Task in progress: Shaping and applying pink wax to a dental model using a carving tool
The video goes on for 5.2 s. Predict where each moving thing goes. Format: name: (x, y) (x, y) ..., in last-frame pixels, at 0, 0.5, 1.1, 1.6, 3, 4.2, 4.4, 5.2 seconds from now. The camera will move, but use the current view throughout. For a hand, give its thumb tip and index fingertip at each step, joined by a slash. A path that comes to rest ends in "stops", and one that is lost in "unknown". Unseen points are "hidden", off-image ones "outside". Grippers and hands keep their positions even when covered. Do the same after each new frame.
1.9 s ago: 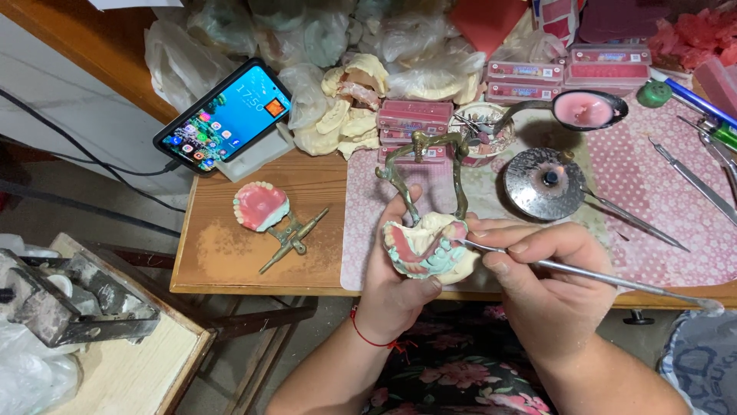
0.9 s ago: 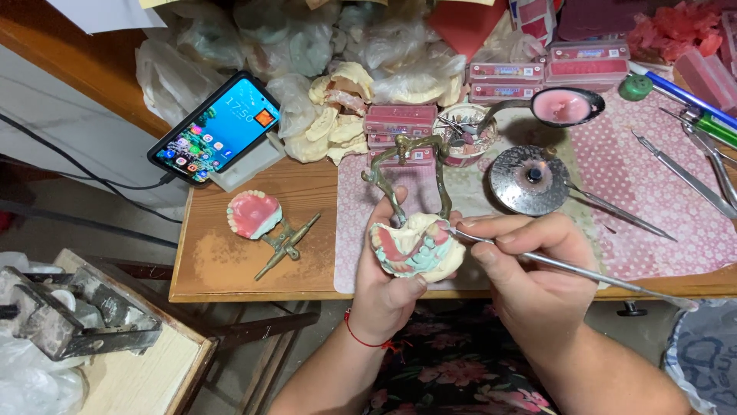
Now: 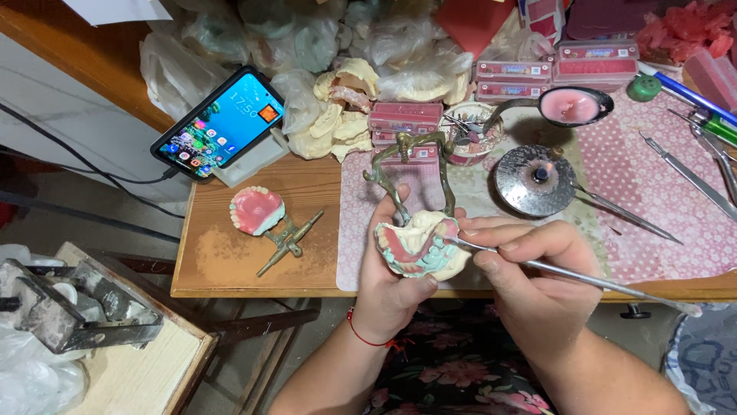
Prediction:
lower dental model on brass articulator: (419, 234) (422, 234) (424, 236) (417, 232) (417, 232) (434, 250) stops
long metal wax carving tool: (575, 276) (582, 248) (626, 215) outside (652, 267) (529, 264) (532, 275) (576, 288)
left hand: (433, 283)/(405, 190) (432, 282)/(413, 191) (436, 284)/(412, 193) (437, 289)/(401, 195) (442, 285)/(405, 231) (451, 303)/(415, 203) (451, 299)/(419, 202) (444, 288)/(436, 228)
right hand: (483, 260)/(510, 257) (496, 246)/(521, 244) (546, 215)/(569, 208) (617, 83)/(664, 76) (601, 206)/(578, 212) (460, 266)/(492, 237) (462, 266)/(488, 232) (498, 270)/(521, 266)

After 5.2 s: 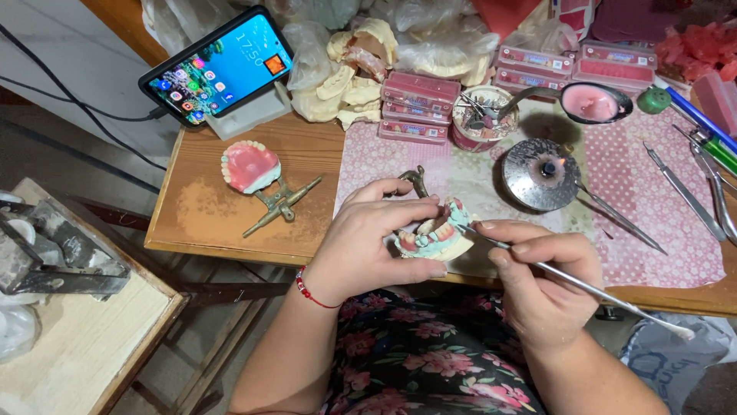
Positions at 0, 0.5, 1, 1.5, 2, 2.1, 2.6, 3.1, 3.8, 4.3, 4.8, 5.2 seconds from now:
long metal wax carving tool: (576, 281) (565, 293) (566, 294) (565, 294) (559, 296) (559, 296) (554, 304) (544, 305) (542, 306) (540, 310) (539, 310) (534, 312)
left hand: (440, 269)/(439, 209) (438, 271)/(435, 217) (439, 272)/(436, 218) (438, 272)/(435, 218) (438, 272)/(435, 218) (439, 271)/(435, 219) (439, 273)/(435, 219) (438, 274)/(434, 219) (439, 275)/(435, 221) stops
right hand: (498, 257)/(524, 255) (486, 262)/(510, 264) (488, 262)/(513, 265) (488, 263)/(511, 265) (488, 263)/(515, 266) (488, 264)/(515, 267) (484, 268)/(509, 271) (479, 270)/(500, 274) (481, 276)/(501, 277) (476, 275)/(496, 281) (474, 279)/(497, 282) (473, 280)/(492, 284)

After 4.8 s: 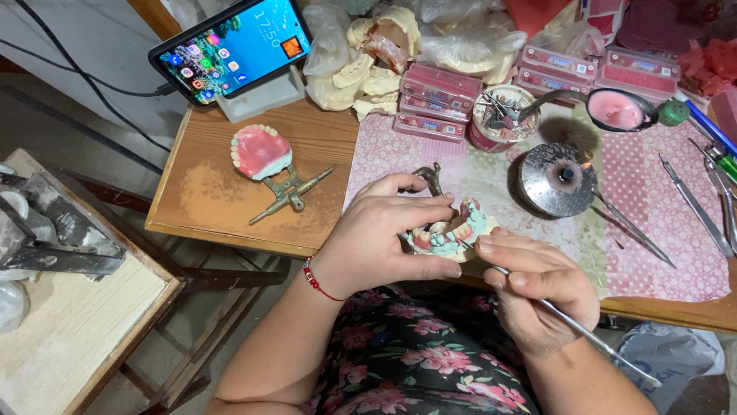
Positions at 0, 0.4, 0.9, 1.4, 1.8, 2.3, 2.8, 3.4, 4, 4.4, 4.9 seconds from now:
lower dental model on brass articulator: (446, 228) (445, 227) (445, 228) (444, 227) (445, 228) (451, 216) (447, 218) (450, 215) stops
long metal wax carving tool: (560, 314) (555, 316) (523, 336) (532, 325) (555, 317) (608, 292) outside outside (539, 338) (543, 344) (566, 337)
left hand: (454, 271)/(452, 219) (454, 271)/(449, 221) (455, 273)/(449, 222) (452, 271)/(450, 217) (450, 276)/(449, 217) (462, 269)/(439, 209) (452, 263)/(442, 210) (437, 247)/(443, 207) (435, 241)/(439, 209) (429, 236)/(440, 208) (439, 240)/(441, 206)
right hand: (492, 278)/(517, 283) (491, 280)/(512, 285) (470, 293)/(489, 297) (479, 287)/(499, 292) (494, 287)/(519, 290) (544, 261)/(571, 264) (686, 99)/outside (685, 136)/outside (467, 295)/(490, 301) (473, 301)/(490, 300) (505, 278)/(532, 301)

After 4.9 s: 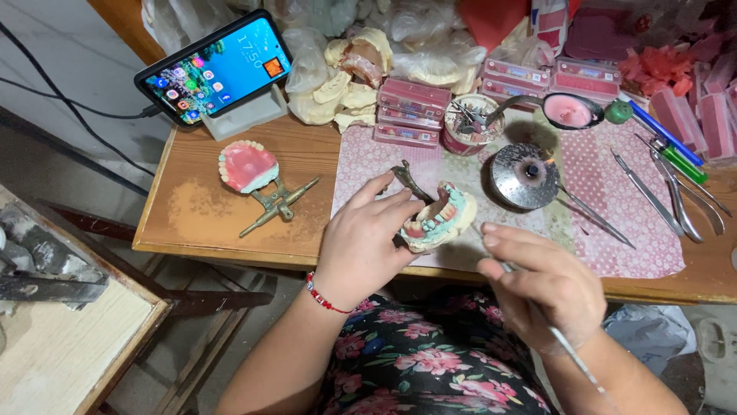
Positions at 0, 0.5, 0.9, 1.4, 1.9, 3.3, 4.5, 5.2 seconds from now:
lower dental model on brass articulator: (433, 214) (434, 216) (439, 210) (440, 199) stops
long metal wax carving tool: (541, 314) (730, 110) (716, 120) (555, 262) (536, 267) (539, 261) (528, 269) (507, 287)
left hand: (423, 240)/(422, 208) (412, 245)/(422, 220) (430, 239)/(435, 218) (438, 233)/(440, 208) (441, 225)/(424, 222) (437, 235)/(430, 213) stops
right hand: (484, 267)/(510, 285) (631, 102)/(667, 103) (663, 111)/(702, 109) (484, 238)/(513, 237) (469, 229)/(497, 237) (473, 231)/(499, 234) (460, 235)/(489, 238) (444, 234)/(471, 245)

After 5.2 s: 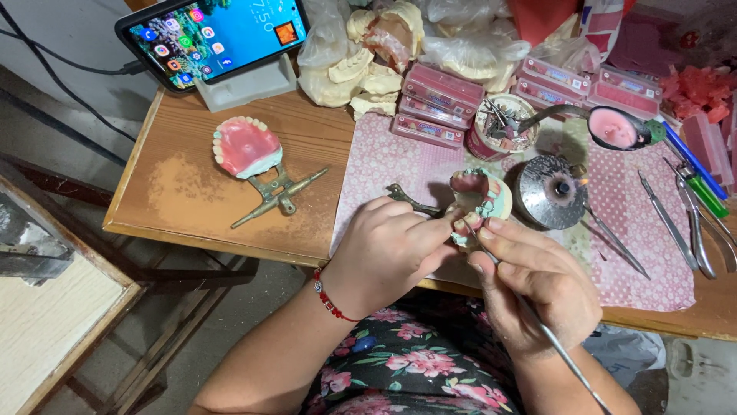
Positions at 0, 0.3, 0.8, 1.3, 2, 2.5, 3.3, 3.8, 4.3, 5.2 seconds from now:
lower dental model on brass articulator: (468, 207) (470, 207) (468, 207) (467, 208) (466, 207) (466, 213) (478, 227) (504, 236) (468, 224) (476, 219)
long metal wax carving tool: (544, 330) (573, 322) (566, 325) (565, 325) (547, 320) outside outside outside (558, 294) (533, 287)
left hand: (456, 247)/(455, 225) (458, 248)/(448, 233) (458, 250)/(456, 222) (455, 253)/(456, 220) (449, 249)/(450, 227) (464, 256)/(439, 247) (438, 244)/(450, 270) (486, 294)/(477, 197) (458, 259)/(443, 160) (458, 245)/(460, 203)
right hand: (473, 257)/(504, 274) (496, 261)/(527, 272) (486, 266)/(518, 274) (486, 267)/(518, 278) (467, 261)/(476, 258) (691, 131)/outside (678, 101)/(710, 121) (703, 94)/outside (542, 253)/(541, 240) (504, 258)/(519, 268)

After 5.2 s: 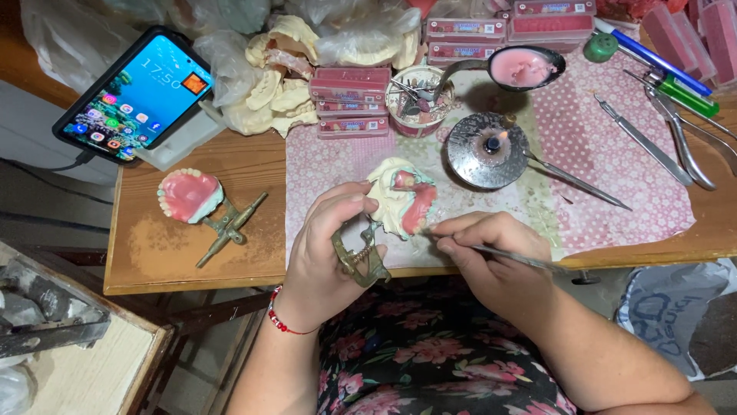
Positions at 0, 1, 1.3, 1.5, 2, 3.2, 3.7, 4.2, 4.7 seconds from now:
lower dental model on brass articulator: (388, 213) (386, 213) (370, 209) (362, 211) (368, 216) (337, 220) (361, 214) stops
long metal wax carving tool: (507, 255) (518, 253) (590, 221) (684, 126) outside (594, 159) (572, 158) stops
small scrap of pink wax: hidden hidden hidden hidden hidden hidden hidden outside (518, 65)
left hand: (383, 242)/(360, 205) (386, 241)/(364, 201) (383, 250)/(320, 178) (363, 244)/(299, 173) (370, 247)/(307, 174) (295, 216)/(256, 172) (345, 236)/(293, 170) (347, 238)/(292, 174) (353, 242)/(299, 178)
right hand: (442, 239)/(458, 247) (434, 240)/(454, 244) (493, 212)/(517, 215) (600, 111)/(639, 109) (586, 29)/(637, 26) (609, 169)/(612, 160) outside outside (538, 63)/(548, 60)

